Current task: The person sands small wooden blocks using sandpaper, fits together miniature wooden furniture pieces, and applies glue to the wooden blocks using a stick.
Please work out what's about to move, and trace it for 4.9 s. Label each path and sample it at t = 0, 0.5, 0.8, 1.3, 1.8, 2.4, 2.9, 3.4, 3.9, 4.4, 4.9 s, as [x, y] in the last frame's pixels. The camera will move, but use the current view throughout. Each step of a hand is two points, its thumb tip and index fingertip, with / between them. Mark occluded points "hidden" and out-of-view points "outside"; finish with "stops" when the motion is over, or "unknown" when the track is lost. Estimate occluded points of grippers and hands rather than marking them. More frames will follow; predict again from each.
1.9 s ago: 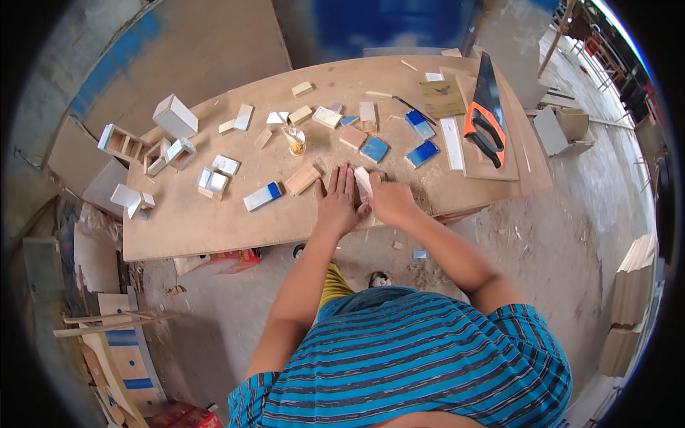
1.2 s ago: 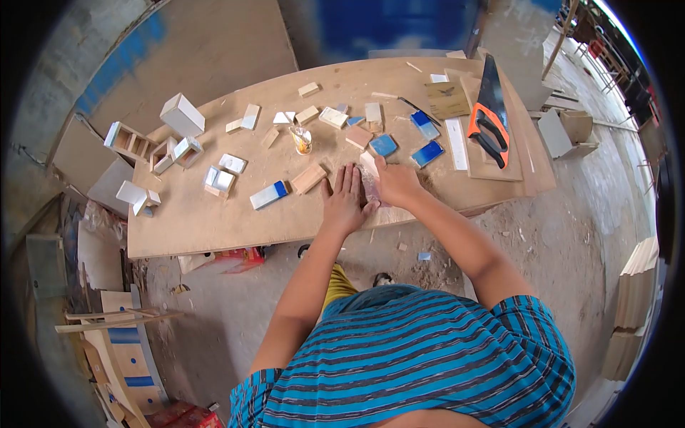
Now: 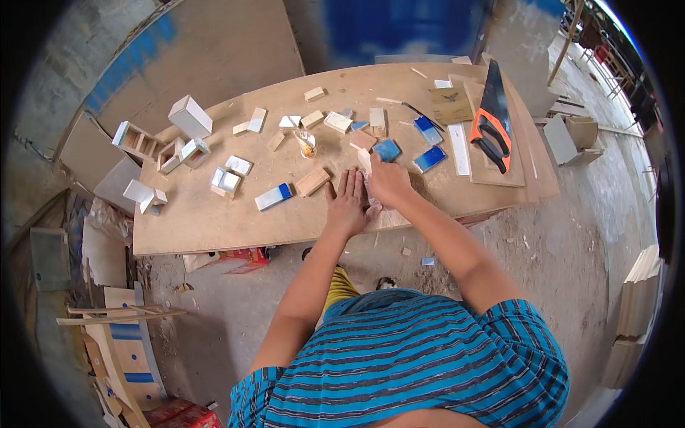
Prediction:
plain pale wooden block: [365, 162] [381, 147] [390, 156] [375, 176] [378, 167] [384, 188] [399, 165] [435, 198] [437, 205] [372, 216] [315, 233]
reddish sandpaper piece: [375, 190] [377, 188] [379, 190] hidden hidden [374, 186] [379, 189] [398, 192] [418, 130] [403, 140] [403, 140]
right hand: [375, 176]/[379, 165] [382, 161]/[392, 153] [389, 157]/[389, 154] [377, 183]/[378, 167] [377, 184]/[379, 171] [380, 200]/[381, 184] [393, 171]/[392, 167] [430, 209]/[428, 188] [440, 222]/[445, 206] [401, 223]/[397, 204] [349, 263]/[346, 259]

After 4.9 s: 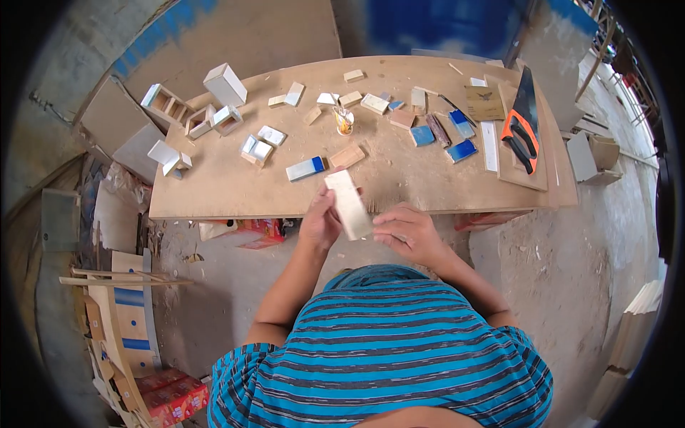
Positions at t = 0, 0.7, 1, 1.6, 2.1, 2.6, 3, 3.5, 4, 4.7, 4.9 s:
plain pale wooden block: [349, 204] [276, 222] [255, 231] [350, 162] [372, 171] [372, 168] [377, 155] [374, 170] [377, 151] stops
light and dark blue painted block: [461, 124] [461, 124] [461, 124] [454, 117] [405, 155] [405, 157] [404, 158] [404, 158] [406, 148] stops
left hand: [331, 191]/[339, 170] [263, 203]/[280, 191] [241, 214]/[256, 202] [346, 141]/[359, 136] [379, 158]/[375, 166] [374, 154]/[368, 159] [382, 156]/[373, 156] [385, 166]/[373, 162] [384, 160]/[378, 141] [388, 167]/[367, 127] [386, 169]/[366, 126]
right hand: [382, 237]/[379, 232] [378, 167]/[379, 165] [437, 145]/[435, 142] [464, 118]/[453, 112] [412, 162]/[412, 149] [411, 164]/[410, 152] [410, 166]/[408, 154] [411, 167]/[408, 153] [413, 159]/[408, 142] [426, 160]/[417, 139] [426, 161]/[415, 139]

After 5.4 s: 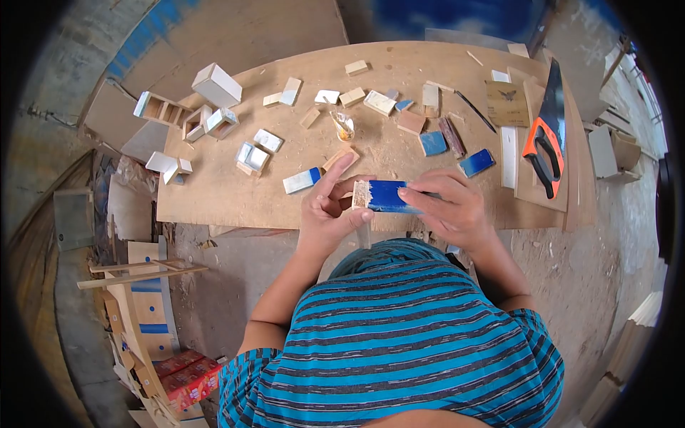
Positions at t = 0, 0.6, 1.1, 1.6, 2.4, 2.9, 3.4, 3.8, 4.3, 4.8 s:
plain pale wooden block: [361, 197] [365, 214] [346, 211] [283, 248] [275, 203] [289, 203] [341, 221] [367, 214] [338, 197] [320, 193]
light and dark blue painted block: [394, 197] [388, 157] [409, 150] stops
white block with blue end: [302, 180] [302, 180] [302, 180] [300, 181] [302, 192] [323, 204] [319, 181] [348, 157] [433, 149] [449, 174]
left hand: [373, 214]/[351, 157] [358, 170]/[372, 168] [331, 176]/[346, 170] [257, 225]/[275, 211] [268, 220]/[256, 187] [302, 229]/[278, 178] [297, 206]/[316, 162] [332, 187]/[349, 174] [314, 197]/[315, 179] [305, 205]/[294, 190]
right hand: [420, 206]/[403, 191] [389, 167]/[398, 123] [411, 149]/[409, 129] [308, 186]/[299, 173] [307, 208]/[291, 182] [334, 227]/[327, 143] [317, 203]/[335, 119] [344, 168]/[356, 142] [424, 159]/[428, 128] [448, 186]/[449, 164]

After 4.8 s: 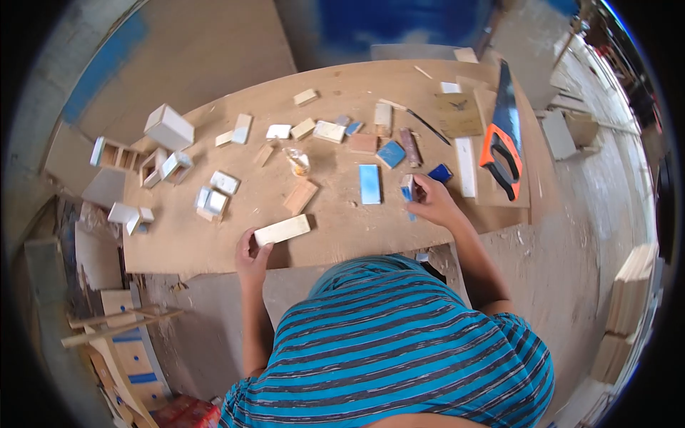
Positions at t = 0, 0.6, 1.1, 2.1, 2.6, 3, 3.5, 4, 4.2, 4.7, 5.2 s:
white block with blue end: [409, 196] [372, 214] [367, 216] [212, 245] [236, 216] stops
tall miniature wooden shelf: [116, 155] [116, 155] [116, 155] [116, 155] [116, 155] [115, 153] [115, 152] [134, 146] [136, 145] [127, 147] [137, 146]
left hand: [270, 245]/[257, 231] [275, 245]/[259, 230] [283, 247]/[267, 229] [134, 296]/[123, 288] [97, 253]/[90, 245] [92, 165]/[89, 152] [94, 160]/[92, 147] [91, 156]/[90, 145] [94, 158]/[92, 146] [94, 162]/[89, 147] [138, 181]/[127, 168]
right hand: [409, 207]/[407, 185] [379, 228]/[366, 203] [373, 229]/[359, 204] [215, 255]/[201, 236] [154, 198]/[147, 183] [138, 153]/[138, 144] [157, 148]/[157, 147] [163, 151]/[165, 151] [162, 151]/[164, 149] [143, 155]/[147, 151] [142, 154]/[147, 152]

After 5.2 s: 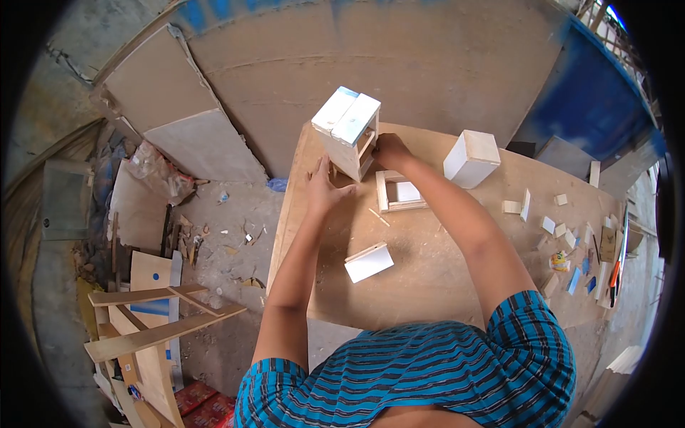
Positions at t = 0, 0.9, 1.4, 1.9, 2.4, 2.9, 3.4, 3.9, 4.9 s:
open wooden box frame: [401, 192] [401, 192] [401, 192] [404, 189] [406, 184] [299, 191] [301, 162] [315, 160] [316, 159]
left hand: [355, 190]/[326, 155] [362, 181]/[340, 163] [360, 183]/[339, 160] [363, 181]/[338, 159] [362, 180]/[335, 154] [261, 213]/[277, 186] [293, 163]/[283, 143] [309, 147]/[304, 141] [339, 172]/[298, 125]
right hand: [373, 152]/[378, 153] [373, 152]/[377, 153] [374, 156]/[373, 151] [408, 174]/[399, 167] [426, 167]/[414, 159] [321, 189]/[324, 166] [388, 195]/[387, 184] [375, 180]/[378, 164] [370, 174]/[372, 159]

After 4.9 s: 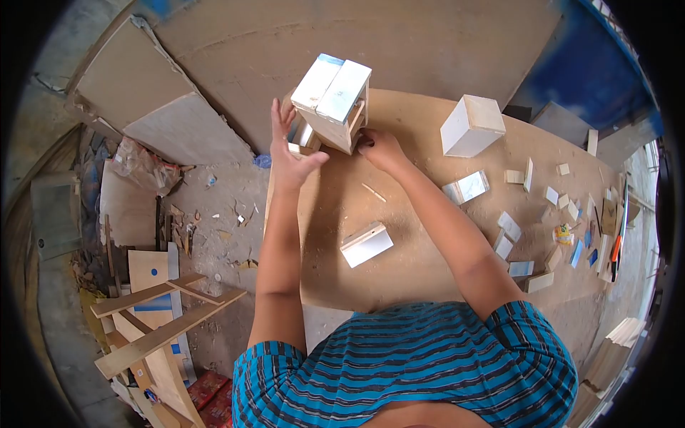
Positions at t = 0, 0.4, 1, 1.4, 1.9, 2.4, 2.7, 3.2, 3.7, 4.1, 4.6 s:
miniature white wooden chair: [366, 245] [366, 245] [357, 192] [344, 211] [346, 195] [344, 173] stops
small white-blue miniature cubby: [467, 187] [467, 187] [467, 187] [467, 187] [467, 187] [467, 187] [467, 187] [465, 195] [447, 195] [419, 153] [384, 142]
left hand: [326, 149]/[275, 100] [351, 152]/[300, 104] [325, 154]/[293, 120] [348, 233]/[305, 182] [352, 208]/[305, 167] [352, 181]/[297, 159] [345, 181]/[295, 160] [342, 203]/[297, 175] [346, 215]/[311, 184] [350, 211]/[321, 179] [331, 164]/[299, 133]
right hand: [361, 146]/[362, 129] [389, 240]/[360, 222] [346, 177]/[352, 180] [333, 193]/[342, 198] [398, 205]/[391, 201] [388, 193]/[387, 167] [389, 195]/[387, 168] [475, 194]/[459, 179] [448, 186]/[442, 169] [424, 149]/[429, 145] [388, 132]/[392, 135]

